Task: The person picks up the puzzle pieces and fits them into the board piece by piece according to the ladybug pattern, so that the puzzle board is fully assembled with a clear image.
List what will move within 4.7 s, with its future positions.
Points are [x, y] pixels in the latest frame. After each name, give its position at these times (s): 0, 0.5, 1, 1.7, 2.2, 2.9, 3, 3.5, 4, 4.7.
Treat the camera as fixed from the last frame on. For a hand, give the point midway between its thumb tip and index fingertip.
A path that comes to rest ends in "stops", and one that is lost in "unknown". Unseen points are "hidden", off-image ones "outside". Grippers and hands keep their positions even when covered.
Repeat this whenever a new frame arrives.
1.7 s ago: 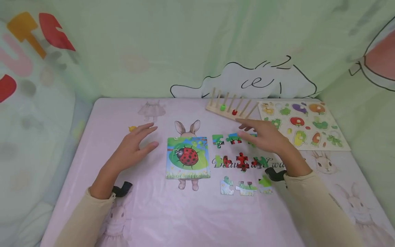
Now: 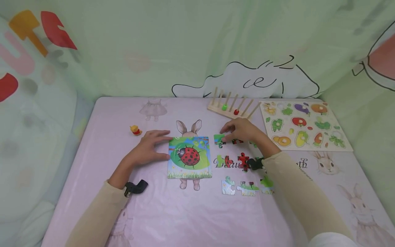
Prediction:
green corner puzzle piece with ladybug face: [220, 140] [219, 140] [220, 140] [220, 140] [220, 140] [220, 138] [219, 137] [212, 139] [205, 142] [192, 145]
right hand: [230, 136] [231, 137] [232, 137] [232, 137] [233, 137] [231, 134] [230, 132] [224, 135] [216, 137] [204, 141]

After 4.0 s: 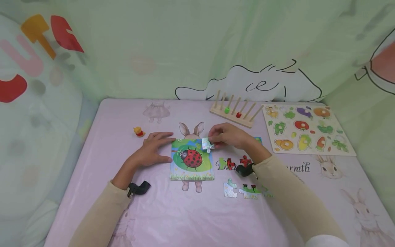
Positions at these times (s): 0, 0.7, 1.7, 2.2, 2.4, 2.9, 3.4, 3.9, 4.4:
green corner puzzle piece with ladybug face: [207, 144] [195, 146] [179, 145] stops
right hand: [218, 139] [206, 143] [195, 143] stops

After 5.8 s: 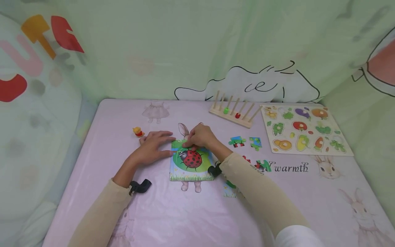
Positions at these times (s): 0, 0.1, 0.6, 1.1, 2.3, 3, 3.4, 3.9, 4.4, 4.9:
right hand: [195, 144] [195, 144] [195, 144] [195, 145] [199, 143] [226, 142] [240, 139] [247, 139] stops

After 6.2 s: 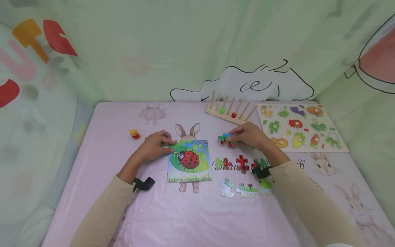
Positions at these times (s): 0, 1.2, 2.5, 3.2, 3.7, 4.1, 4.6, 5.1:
blue, green and red edge puzzle piece: [226, 139] [204, 145] [191, 146] stops
right hand: [237, 138] [214, 144] [203, 146] stops

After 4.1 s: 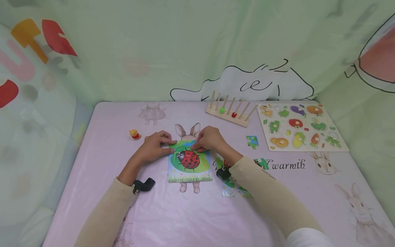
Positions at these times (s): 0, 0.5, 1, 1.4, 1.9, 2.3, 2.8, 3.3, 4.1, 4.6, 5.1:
left hand: [184, 147] [185, 147] [184, 147] [187, 148] [187, 148] [189, 151] [192, 152] [192, 152] [194, 146] stops

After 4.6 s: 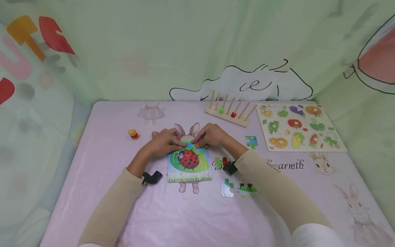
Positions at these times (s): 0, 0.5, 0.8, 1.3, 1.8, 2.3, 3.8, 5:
blue and green corner puzzle piece: [252, 141] [252, 141] [252, 141] [252, 141] [252, 141] [252, 140] [252, 141] [227, 146]
right hand: [203, 145] [203, 144] [208, 144] [227, 139] [247, 138] [257, 140] [261, 140] [236, 142]

